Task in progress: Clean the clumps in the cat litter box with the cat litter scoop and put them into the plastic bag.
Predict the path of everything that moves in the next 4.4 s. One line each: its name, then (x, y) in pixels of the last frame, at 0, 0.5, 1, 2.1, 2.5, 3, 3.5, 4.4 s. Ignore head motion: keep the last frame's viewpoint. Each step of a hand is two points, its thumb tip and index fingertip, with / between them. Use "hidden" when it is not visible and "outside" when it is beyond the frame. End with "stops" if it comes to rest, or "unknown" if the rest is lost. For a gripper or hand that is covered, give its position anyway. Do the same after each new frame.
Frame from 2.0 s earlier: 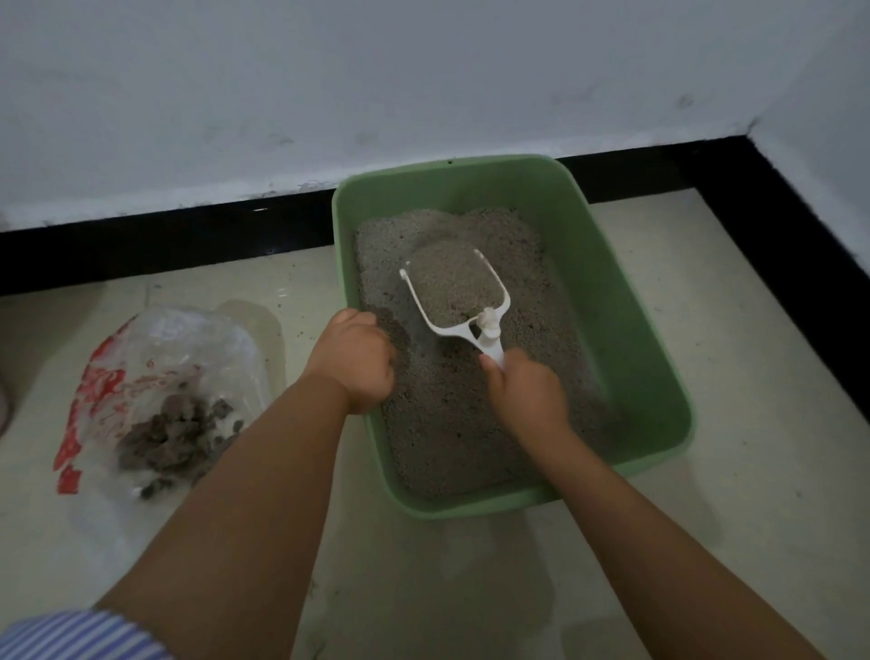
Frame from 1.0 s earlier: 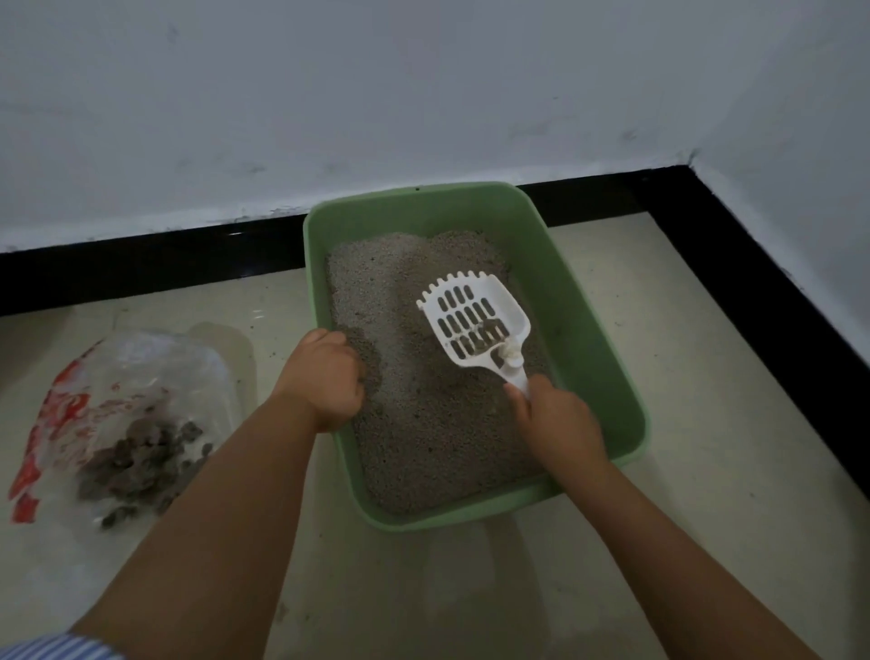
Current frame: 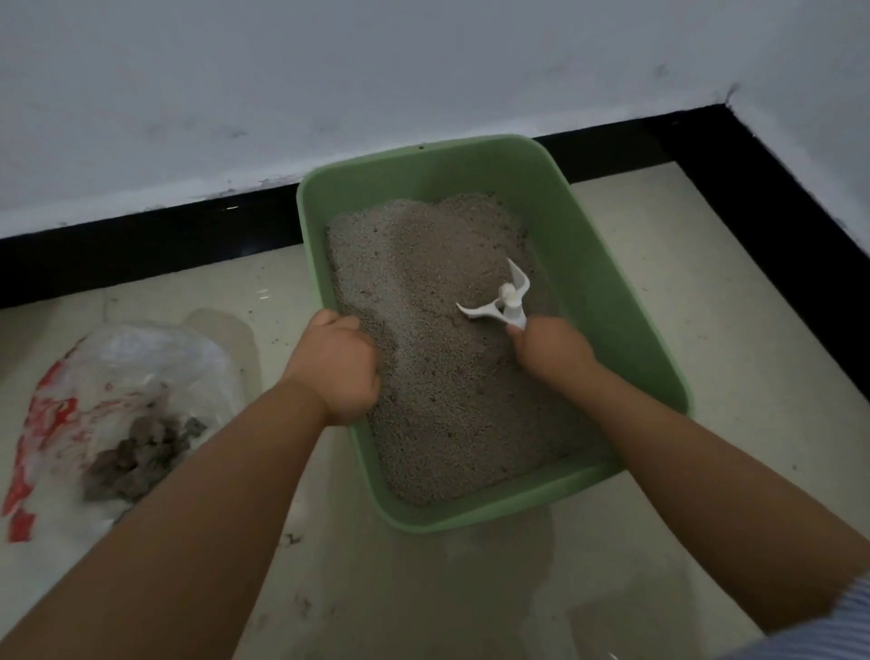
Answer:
white slotted litter scoop: (495, 291) (480, 266) (465, 262) (477, 271) (441, 252) (440, 235) (483, 268) (210, 403)
clear plastic bag with red print: (129, 442) (129, 442) (129, 442) (129, 442) (129, 442) (129, 442) (129, 442) (143, 470)
left hand: (381, 365)/(383, 361) (382, 357)/(379, 364) (385, 351)/(374, 362) (382, 351)/(371, 359) (382, 347)/(374, 360) (375, 351)/(373, 359) (381, 348)/(374, 360) (24, 482)/outside
right hand: (511, 319)/(521, 337) (479, 285)/(497, 300) (496, 307)/(518, 319) (502, 301)/(519, 321) (457, 269)/(469, 290) (450, 271)/(463, 291) (509, 324)/(530, 337) (233, 455)/(237, 438)

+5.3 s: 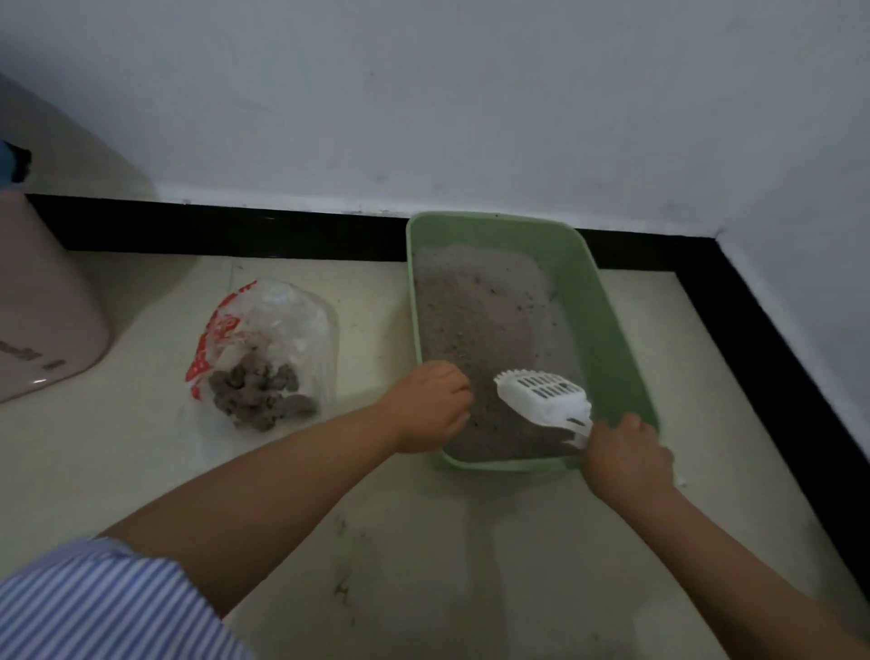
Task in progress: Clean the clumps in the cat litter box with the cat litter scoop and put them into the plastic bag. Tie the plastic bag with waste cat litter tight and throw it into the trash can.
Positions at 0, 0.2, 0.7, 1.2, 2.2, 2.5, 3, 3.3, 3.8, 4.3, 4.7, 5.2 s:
clear plastic bag with red print: (261, 370) (261, 370) (261, 370) (222, 379) (163, 277) (170, 265) (218, 365) (234, 384) (222, 350) (213, 416) (222, 413) (220, 410)
left hand: (462, 414)/(443, 416) (466, 417)/(441, 417) (239, 358)/(201, 303) (190, 435)/(208, 443) (50, 168)/(29, 132) (83, 136)/(77, 88) (175, 293)/(113, 229) (236, 430)/(215, 339) (167, 296)/(209, 329) (219, 376)/(204, 373) (240, 368)/(239, 365) (162, 329)/(192, 324)
right hand: (601, 444)/(600, 429) (578, 449)/(579, 427) (351, 316)/(359, 316) (311, 287)/(260, 323) (300, 114)/(305, 78) (314, 128)/(320, 101) (241, 287)/(302, 231) (244, 387)/(254, 333) (326, 287)/(295, 302) (270, 314)/(257, 324) (275, 337)/(263, 358) (269, 340)/(278, 387)

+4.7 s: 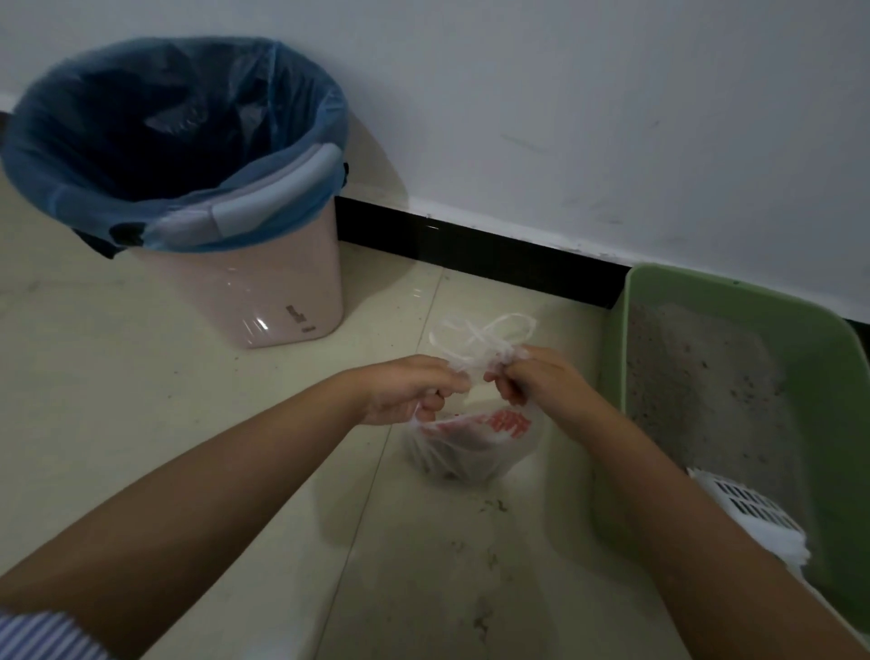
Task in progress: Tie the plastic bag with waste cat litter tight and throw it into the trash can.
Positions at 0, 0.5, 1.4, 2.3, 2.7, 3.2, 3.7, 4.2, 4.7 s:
clear plastic bag with red print: (470, 435) (464, 430) (458, 435) (466, 427) (473, 438) (478, 445) (509, 488) (510, 469) (501, 453)
left hand: (466, 387)/(470, 386) (408, 331)/(438, 336) (456, 395)/(452, 397) (396, 336)/(392, 333) (415, 435)/(394, 441) (451, 392)/(448, 415) (522, 440)/(521, 456) (518, 403)/(513, 435) (490, 439)/(496, 430)
right hand: (500, 366)/(496, 387) (494, 367)/(492, 414) (489, 362)/(495, 389) (544, 322)/(573, 364) (521, 406)/(553, 409) (512, 463)/(526, 484) (576, 418)/(572, 429) (541, 455)/(526, 446) (530, 488)/(544, 523)

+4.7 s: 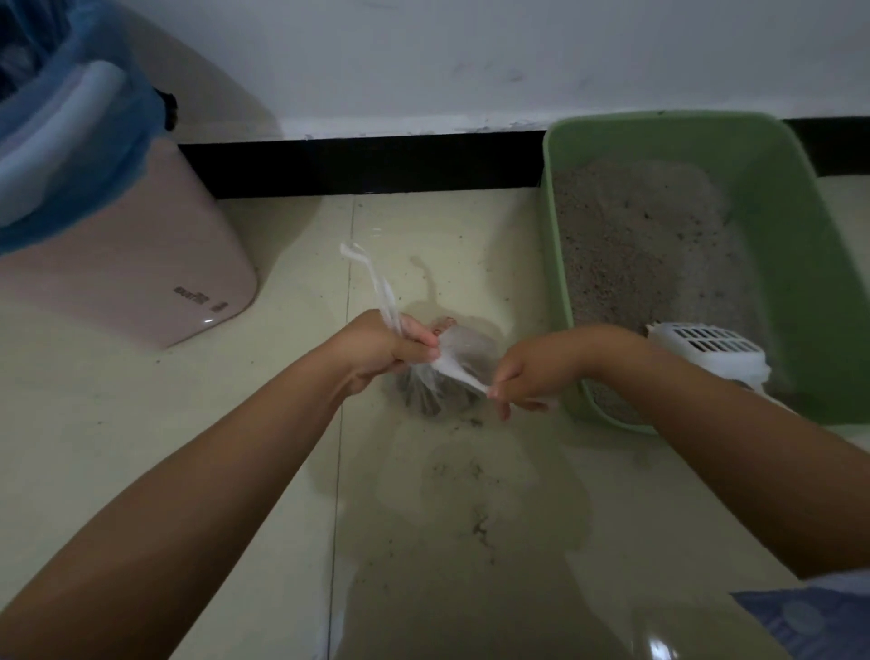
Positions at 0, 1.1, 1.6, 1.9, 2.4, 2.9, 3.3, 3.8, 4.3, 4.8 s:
clear plastic bag with red print: (443, 370) (417, 376) (422, 381) (442, 381) (435, 385) (440, 385) (430, 378) (457, 376) (428, 308) outside
left hand: (432, 360)/(432, 349) (392, 332)/(410, 316) (393, 327)/(411, 323) (419, 340)/(441, 331) (416, 349)/(428, 349) (398, 332)/(393, 358) (396, 371)/(390, 375) (441, 376)/(457, 344) (382, 255)/(385, 274) outside
right hand: (484, 395)/(505, 424) (435, 359)/(448, 381) (435, 362)/(449, 393) (440, 381)/(472, 402) (434, 339)/(419, 336) (444, 361)/(447, 359) (454, 385)/(455, 375) (468, 382)/(475, 374) (433, 244)/(417, 250) outside

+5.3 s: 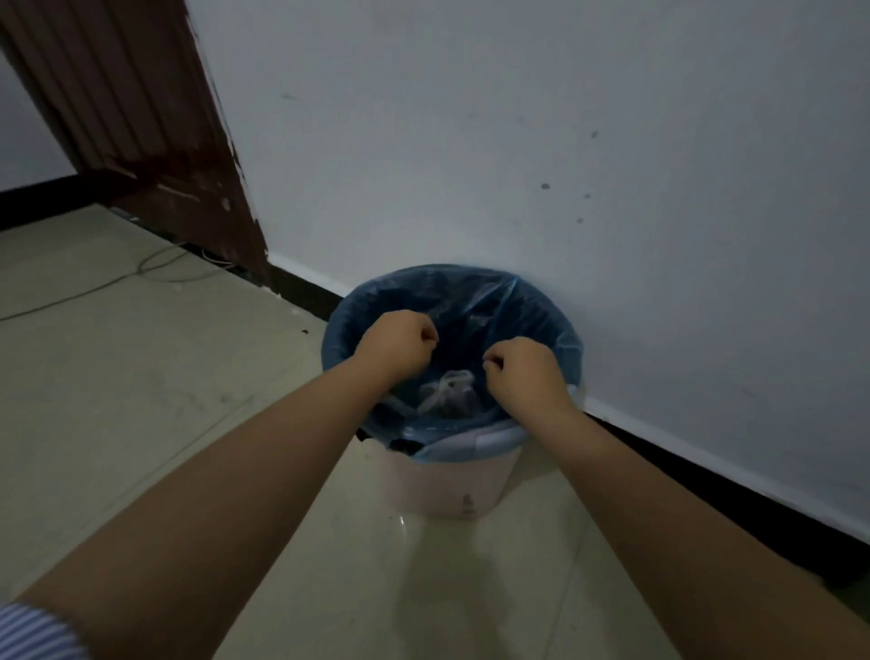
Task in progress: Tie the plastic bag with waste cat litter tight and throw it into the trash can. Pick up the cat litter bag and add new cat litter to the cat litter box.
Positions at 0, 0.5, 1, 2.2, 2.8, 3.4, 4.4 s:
left hand: (427, 332)/(436, 339) (441, 415)/(440, 374) unknown
right hand: (486, 348)/(481, 357) (511, 460)/(516, 442) unknown

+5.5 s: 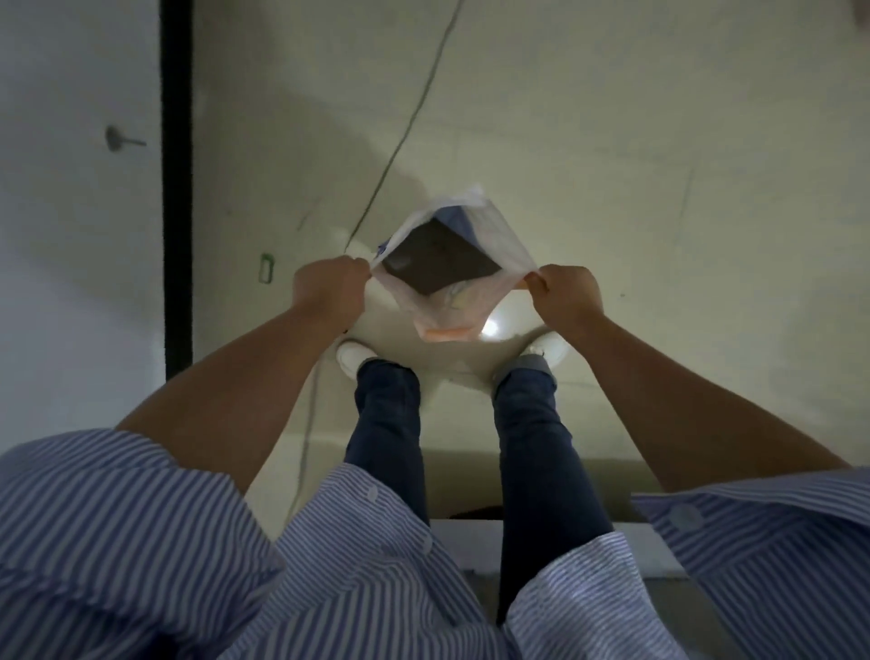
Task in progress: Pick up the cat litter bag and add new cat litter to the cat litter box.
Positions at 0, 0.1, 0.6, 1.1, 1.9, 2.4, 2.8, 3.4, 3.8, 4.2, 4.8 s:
orange, white and blue cat litter bag: (449, 265) (497, 257) (767, 257) outside outside outside outside outside outside outside outside
left hand: (344, 280)/(349, 274) (418, 258)/(418, 254) (849, 177)/(825, 179) outside outside outside outside outside outside outside outside
right hand: (535, 263)/(541, 282) (603, 262)/(604, 280) outside outside outside outside outside outside outside outside outside

